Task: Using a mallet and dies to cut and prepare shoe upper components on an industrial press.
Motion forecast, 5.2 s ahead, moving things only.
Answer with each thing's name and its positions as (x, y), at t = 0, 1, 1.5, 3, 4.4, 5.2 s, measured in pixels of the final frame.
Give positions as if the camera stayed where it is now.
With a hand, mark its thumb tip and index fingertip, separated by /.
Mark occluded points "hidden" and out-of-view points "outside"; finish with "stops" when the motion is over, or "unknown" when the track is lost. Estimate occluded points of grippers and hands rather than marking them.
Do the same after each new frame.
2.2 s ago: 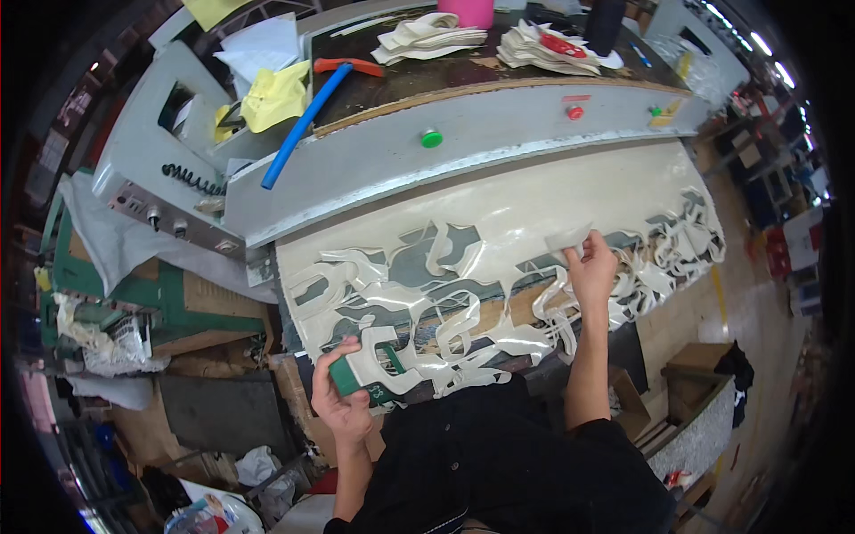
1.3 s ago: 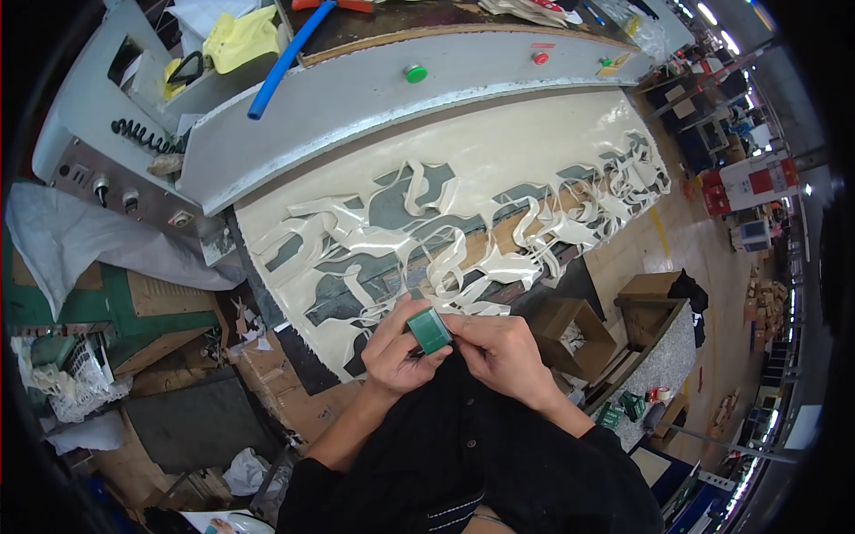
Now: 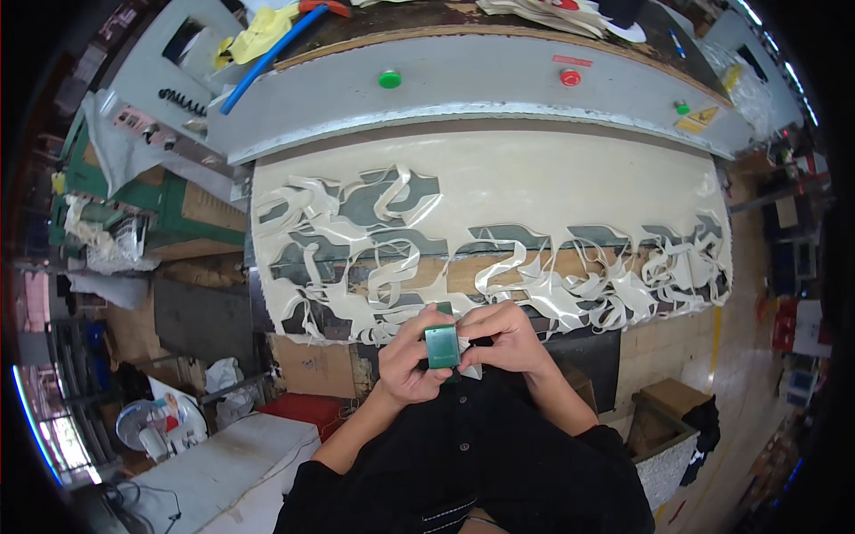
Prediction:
green cutting die: (442, 343) (452, 316) (344, 309) (362, 267) stops
cream leather scrap: (468, 358) (485, 290) (642, 245) hidden hidden hidden
bunch of cream shoe upper pieces: (391, 271) (391, 271) (391, 271) (396, 285) (351, 315) (347, 333)
left hand: (455, 371)/(444, 339) (461, 330)/(448, 297) (369, 311)/(361, 294) (325, 219)/(323, 201) (315, 302)/(312, 294) (315, 319)/(311, 312)
right hand: (454, 370)/(448, 337) (509, 275)/(499, 264) (653, 255)/(650, 251) (401, 298)/(387, 283) (333, 324)/(317, 310) (328, 335)/(323, 322)

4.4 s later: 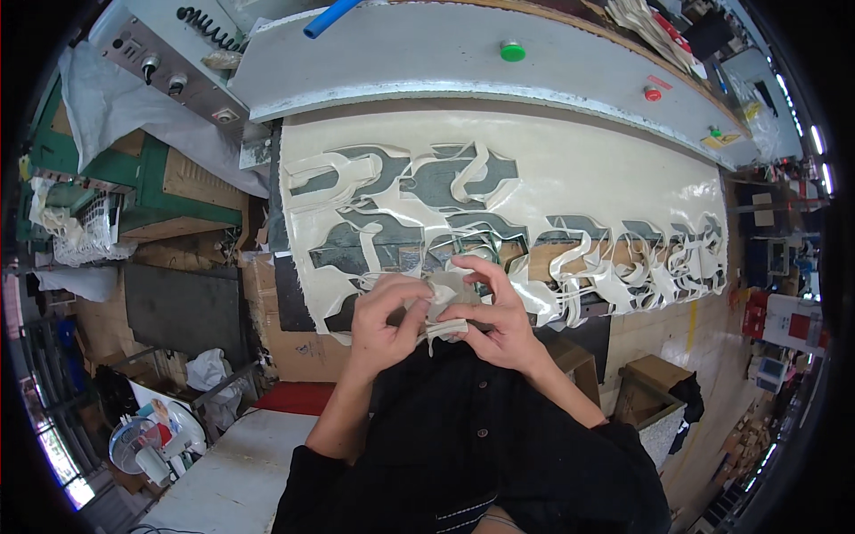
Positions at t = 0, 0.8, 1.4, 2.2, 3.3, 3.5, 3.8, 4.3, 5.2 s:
bunch of cream shoe upper pieces: (448, 310) (459, 330) (450, 339) (460, 326) (482, 311) (487, 295) (497, 271) (469, 253) (505, 286)
small stack of cream shoe upper pieces: (337, 175) (337, 175) (337, 175) (337, 175) (345, 172) (345, 175) (337, 184) (455, 292) hidden
left hand: (423, 300)/(424, 291) (437, 324)/(438, 316) (439, 330)/(438, 320) (447, 358)/(452, 341) (352, 186)/(360, 164) (348, 189)/(355, 169) (335, 193)/(330, 169) (447, 297)/(446, 277) (481, 277)/(502, 250)
right hand: (456, 327)/(442, 312) (462, 342)/(456, 327) (459, 345)/(448, 331) (464, 344)/(467, 323) (477, 328)/(472, 308) (481, 318)/(473, 301) (494, 286)/(493, 273) (464, 253)/(458, 238) (484, 288)/(474, 257)

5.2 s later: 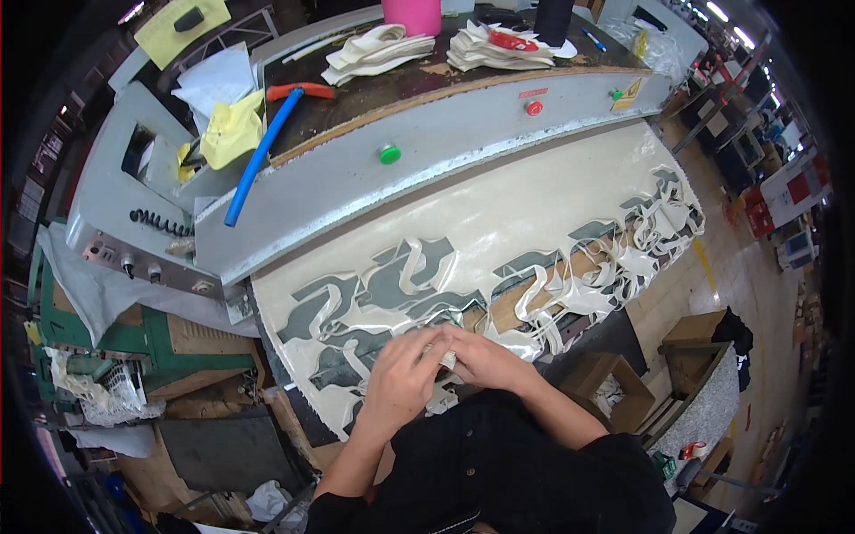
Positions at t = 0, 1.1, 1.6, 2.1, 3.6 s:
bunch of cream shoe upper pieces: (445, 362) (427, 356) (445, 141) (388, 63) (375, 72)
large pile of cream shoe upper pieces: (378, 53) (378, 53) (378, 53) (378, 53) (385, 79)
left hand: (432, 360)/(436, 333) (425, 391)/(416, 379) (439, 128)/(420, 132) (354, 60)/(349, 71) (365, 121)/(342, 75)
right hand: (449, 363)/(427, 343) (453, 286)/(435, 234) (462, 195)/(491, 128) (429, 120)/(451, 73) (409, 118)/(390, 86)

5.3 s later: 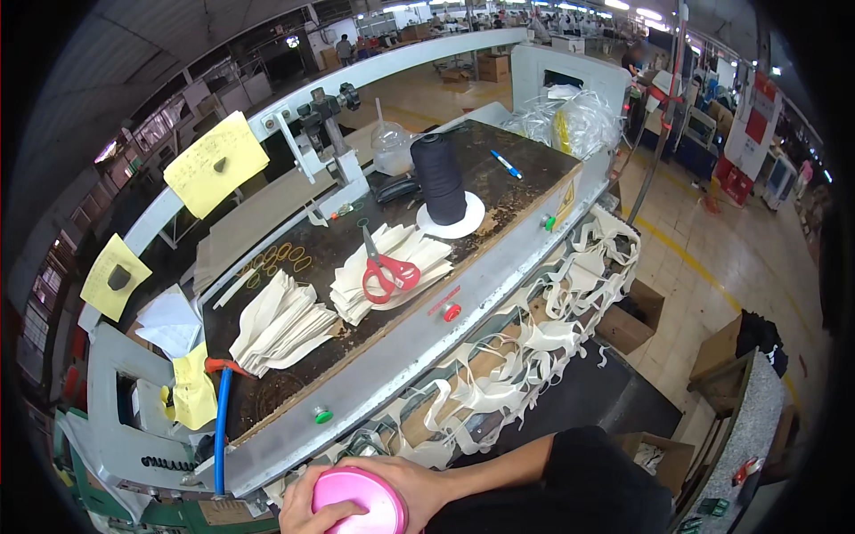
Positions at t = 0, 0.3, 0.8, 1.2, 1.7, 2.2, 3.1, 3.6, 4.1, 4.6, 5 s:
pink insulated jug: (367, 507) (371, 452) (409, 427) (400, 433) (373, 414) (381, 394) (363, 382) (380, 382) (392, 380) (400, 384) (408, 382)
pink jug lid: (355, 503) (354, 441) (389, 408) (387, 434) (216, 402) (221, 375) (213, 379) stops
left hand: outside/(359, 508) (358, 509)/(304, 477) (361, 477)/(298, 417) (413, 469)/(397, 413) (212, 394)/(173, 382) (217, 374)/(179, 371) (202, 384)/(174, 375) (201, 376)/(176, 371) stops
right hand: outside/(336, 471) (363, 491)/(365, 410) (393, 472)/(411, 378) (400, 481)/(390, 406) (389, 440)/(391, 377) (448, 404)/(450, 382) (417, 403)/(422, 399) (405, 397)/(417, 366) (411, 389)/(427, 360) (413, 380)/(433, 354) (423, 380)/(437, 350)

